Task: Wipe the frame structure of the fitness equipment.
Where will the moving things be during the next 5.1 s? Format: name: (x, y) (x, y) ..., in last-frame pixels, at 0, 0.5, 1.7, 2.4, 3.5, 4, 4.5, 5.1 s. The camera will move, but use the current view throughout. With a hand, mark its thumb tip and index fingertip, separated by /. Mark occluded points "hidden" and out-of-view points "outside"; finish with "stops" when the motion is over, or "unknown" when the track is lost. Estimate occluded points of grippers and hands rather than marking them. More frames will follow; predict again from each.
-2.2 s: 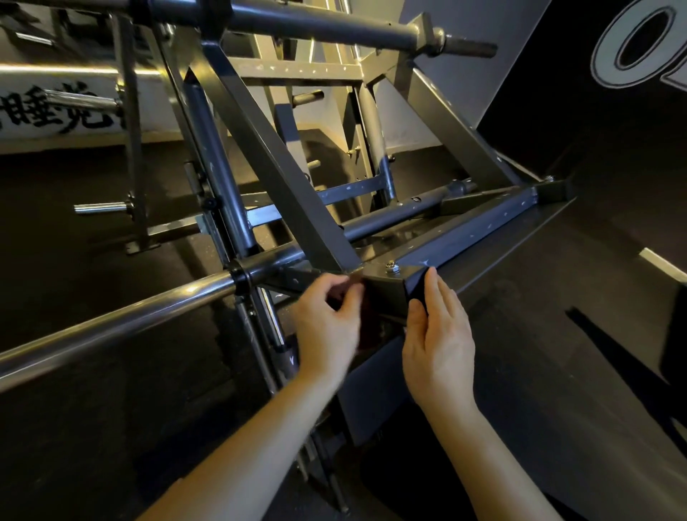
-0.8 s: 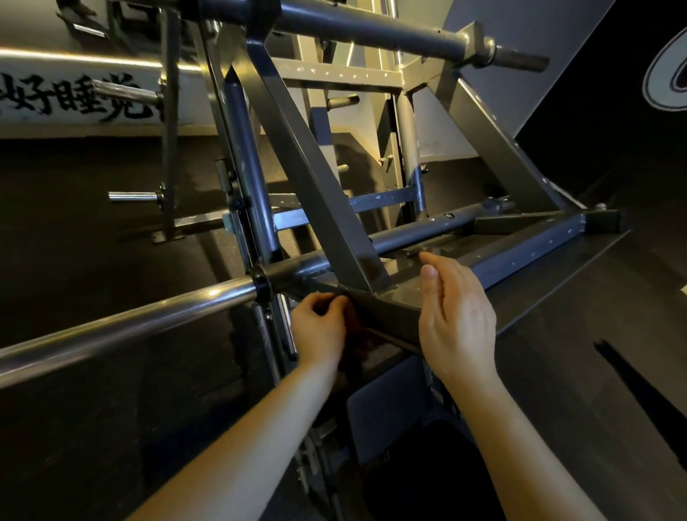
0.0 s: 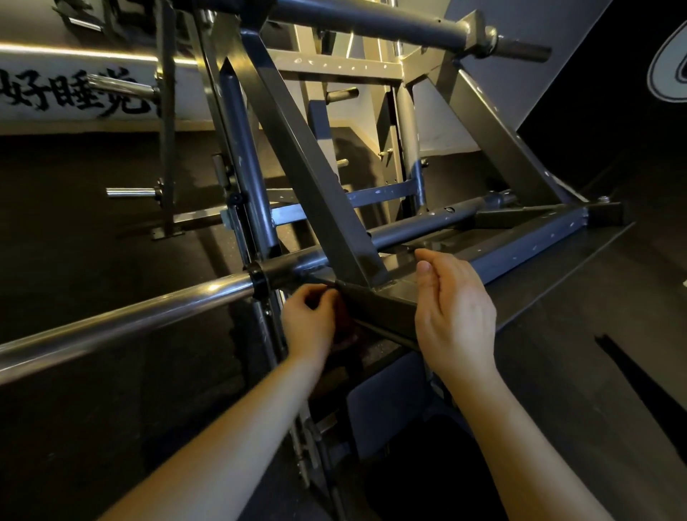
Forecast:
dark red cleaning cloth: (339, 318) (322, 313) (313, 305) (356, 307) (440, 253) (510, 276) (485, 277) (470, 284)
left hand: (331, 289)/(334, 285) (314, 288)/(315, 286) (308, 281)/(312, 273) (353, 289)/(356, 275) (468, 227)/(461, 206) (491, 198)/(511, 225) (456, 282)/(437, 269) (447, 283)/(437, 272)
right hand: (426, 263)/(416, 254) (430, 264)/(420, 254) (429, 266)/(416, 259) (439, 267)/(421, 262) (482, 287)/(481, 262) (539, 256)/(552, 242) (488, 262)/(496, 258) (471, 273)/(478, 265)

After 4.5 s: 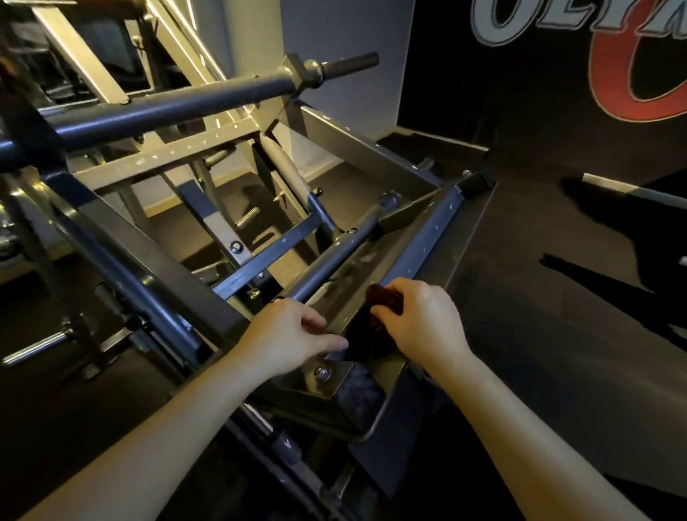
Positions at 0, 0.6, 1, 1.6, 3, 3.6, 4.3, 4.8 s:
dark red cleaning cloth: (378, 317) (369, 329) (360, 335) (383, 308) (403, 280) (417, 257) (434, 236) (437, 229)
left hand: (351, 340)/(334, 329) (348, 339)/(339, 327) (348, 341)/(340, 330) (361, 314)/(350, 303) (398, 267)/(378, 268) (412, 252)/(397, 262) (415, 250)/(401, 253) (418, 249)/(400, 256)
right hand: (374, 303)/(380, 293) (365, 318)/(369, 306) (358, 330)/(362, 319) (384, 295)/(386, 284) (405, 265)/(405, 257) (421, 243)/(419, 235) (434, 226)/(431, 218) (442, 216)/(442, 209)

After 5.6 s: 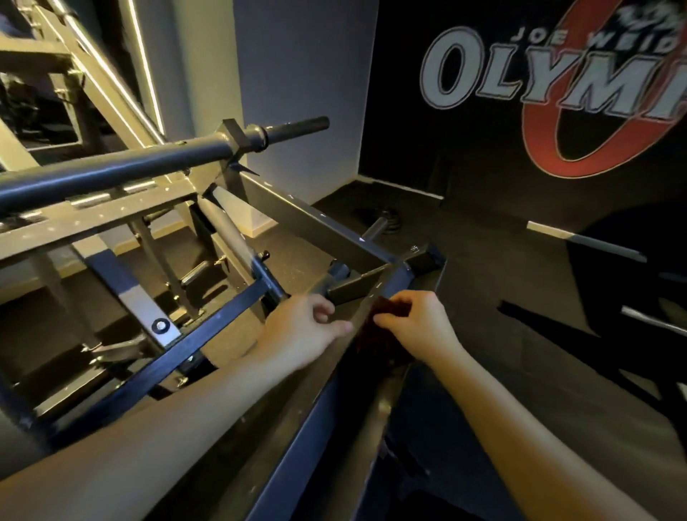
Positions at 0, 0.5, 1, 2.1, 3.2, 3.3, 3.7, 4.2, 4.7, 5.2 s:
dark red cleaning cloth: (378, 328) (344, 298) (326, 285) (357, 298) (380, 281) (371, 286) (362, 297) (333, 326) (365, 294) (348, 314)
left hand: (351, 320)/(340, 309) (356, 318)/(351, 285) (327, 263)/(328, 275) (369, 288)/(371, 287) (386, 270)/(388, 268) (378, 279)/(383, 274) (372, 289)/(379, 286) (348, 323)/(358, 318) (377, 284)/(384, 279) (361, 304)/(368, 298)
right hand: (375, 313)/(376, 306) (366, 290)/(358, 288) (404, 292)/(413, 277) (407, 317)/(439, 290) (398, 319)/(428, 284) stops

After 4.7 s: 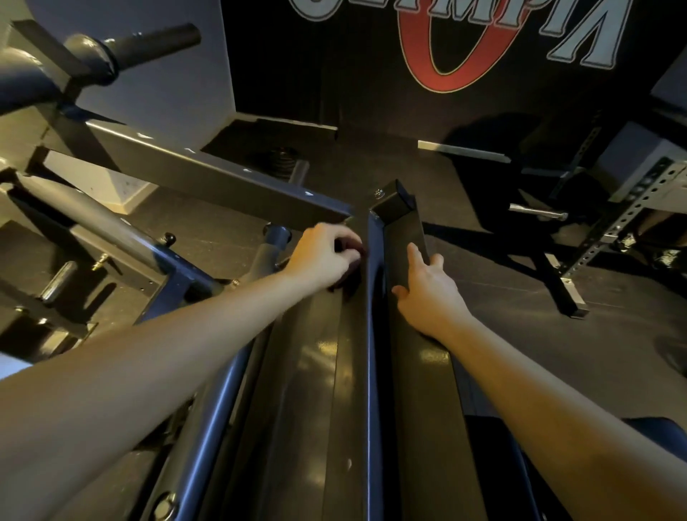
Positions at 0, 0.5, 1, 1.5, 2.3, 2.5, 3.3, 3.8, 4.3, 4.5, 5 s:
dark red cleaning cloth: (347, 265) (337, 297) (333, 339) (321, 455) (339, 367) outside outside outside outside (312, 509) outside
left hand: (359, 250)/(364, 241) (350, 281)/(356, 270) (343, 319)/(351, 309) (346, 427)/(359, 416) (355, 343)/(358, 330) outside outside outside outside (318, 455)/(319, 450) outside
right hand: (395, 286)/(411, 236) (395, 283)/(415, 234) (412, 324)/(442, 279) (410, 318)/(441, 274) (410, 320)/(440, 276) (410, 319)/(439, 277) (404, 342)/(444, 289) (405, 341)/(440, 291) (409, 340)/(441, 287) (407, 342)/(441, 291) (422, 427)/(450, 342)

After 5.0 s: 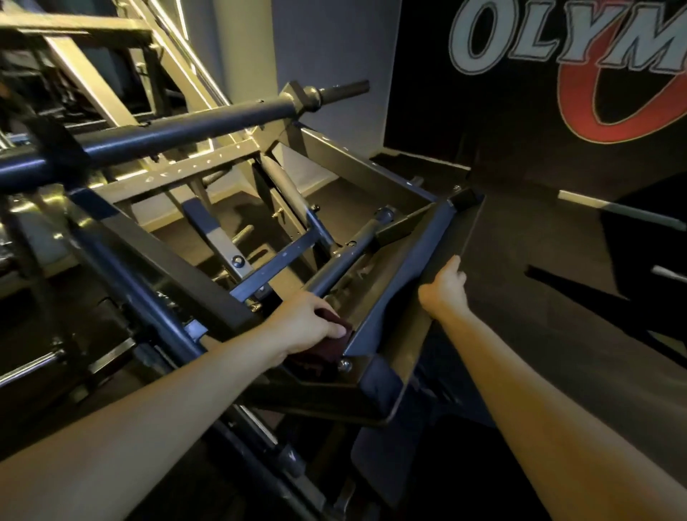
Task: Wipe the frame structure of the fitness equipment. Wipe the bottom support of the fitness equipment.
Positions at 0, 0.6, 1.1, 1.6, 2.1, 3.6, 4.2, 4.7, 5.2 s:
dark red cleaning cloth: (323, 346) (211, 425) outside outside (253, 515) (181, 397) (185, 402) (192, 413) (191, 408)
left hand: (346, 323)/(344, 321) (215, 381)/(212, 366) (81, 489)/(82, 466) outside (245, 505)/(247, 503) (178, 391)/(180, 388) (181, 397)/(181, 391) (193, 407)/(194, 402) (189, 402)/(190, 398)
right hand: (426, 289)/(460, 257) (301, 349)/(291, 316) (99, 512)/(113, 455) outside (270, 505)/(267, 496) (212, 410)/(203, 399) stops

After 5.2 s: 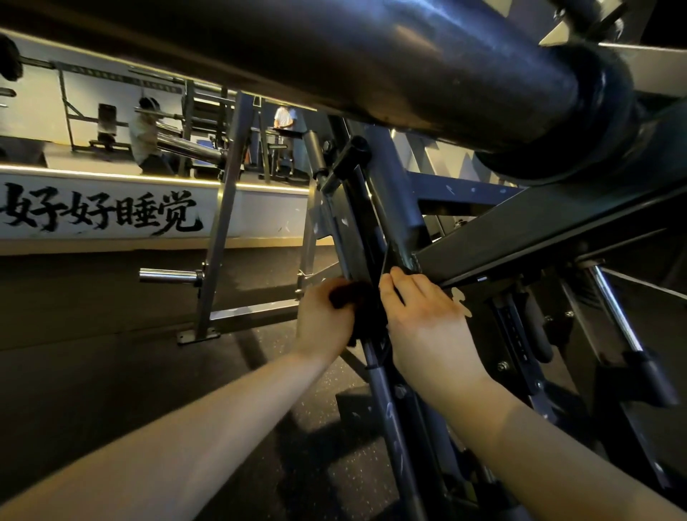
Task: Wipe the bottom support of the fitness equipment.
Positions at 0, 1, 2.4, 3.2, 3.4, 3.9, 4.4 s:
dark red cleaning cloth: (359, 307) (350, 270) (331, 200) (313, 277) (317, 223) (312, 249) (302, 221)
left hand: (359, 295)/(367, 285) (347, 248)/(353, 249) (340, 201)/(337, 189) (320, 261)/(322, 251) (318, 207)/(315, 199) (313, 229)/(305, 221) (304, 208)/(299, 199)

